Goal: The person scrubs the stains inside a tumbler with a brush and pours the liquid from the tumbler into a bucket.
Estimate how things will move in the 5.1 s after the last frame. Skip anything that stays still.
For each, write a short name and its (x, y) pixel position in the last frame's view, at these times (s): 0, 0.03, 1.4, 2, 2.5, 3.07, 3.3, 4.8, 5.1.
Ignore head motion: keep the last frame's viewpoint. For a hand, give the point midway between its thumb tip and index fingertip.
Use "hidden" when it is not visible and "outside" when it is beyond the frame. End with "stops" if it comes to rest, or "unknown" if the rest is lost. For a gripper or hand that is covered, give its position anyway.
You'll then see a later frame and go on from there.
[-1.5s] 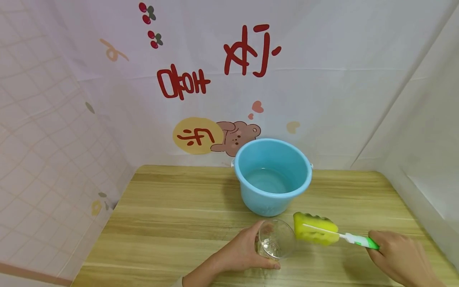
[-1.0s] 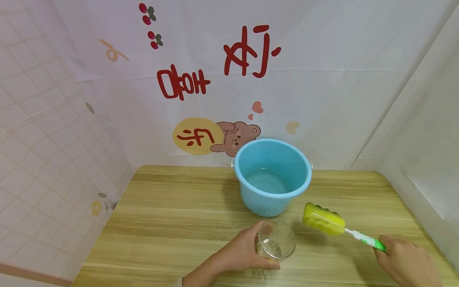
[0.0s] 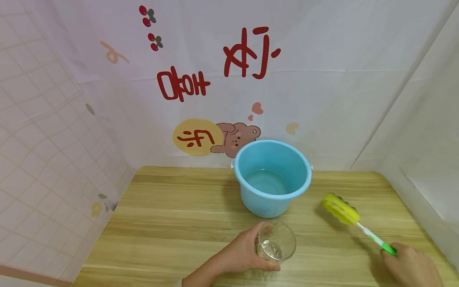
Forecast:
right hand: (394, 256) (394, 256) (385, 258) (382, 259) (383, 243) (379, 214) (369, 209) (324, 177) (312, 177)

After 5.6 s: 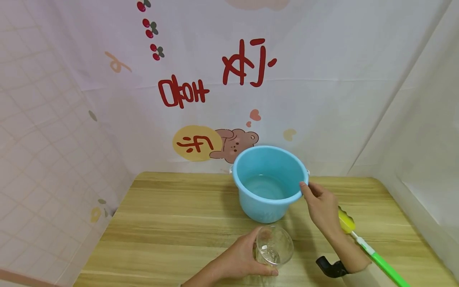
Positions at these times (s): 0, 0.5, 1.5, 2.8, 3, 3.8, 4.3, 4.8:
clear tumbler: (272, 250) (271, 249) (268, 248) (240, 229) (236, 226) (219, 206) (217, 198) (216, 183)
left hand: (277, 253) (277, 252) (274, 248) (247, 231) (242, 228) (224, 204) (222, 197) (221, 182)

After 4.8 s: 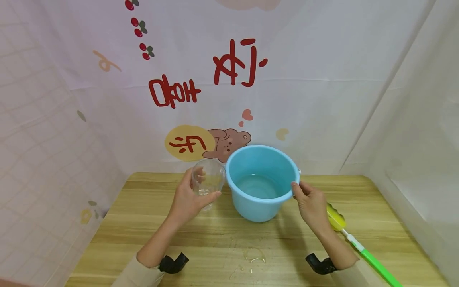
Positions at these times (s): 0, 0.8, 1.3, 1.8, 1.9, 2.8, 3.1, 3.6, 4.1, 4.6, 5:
clear tumbler: (207, 183) (211, 171) (215, 168) (218, 166) stops
left hand: (212, 182) (219, 167) (222, 165) (224, 164) (225, 163) (230, 164) (231, 164) (232, 164) stops

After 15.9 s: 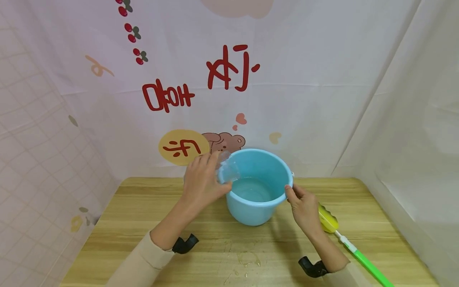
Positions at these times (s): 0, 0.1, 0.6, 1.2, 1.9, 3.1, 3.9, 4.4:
clear tumbler: (214, 171) (214, 171) (211, 172) (206, 175) (201, 187) (212, 209) (226, 223) (236, 229)
left hand: (225, 168) (224, 168) (219, 167) (209, 169) (202, 179) (215, 205) (229, 221) (240, 230)

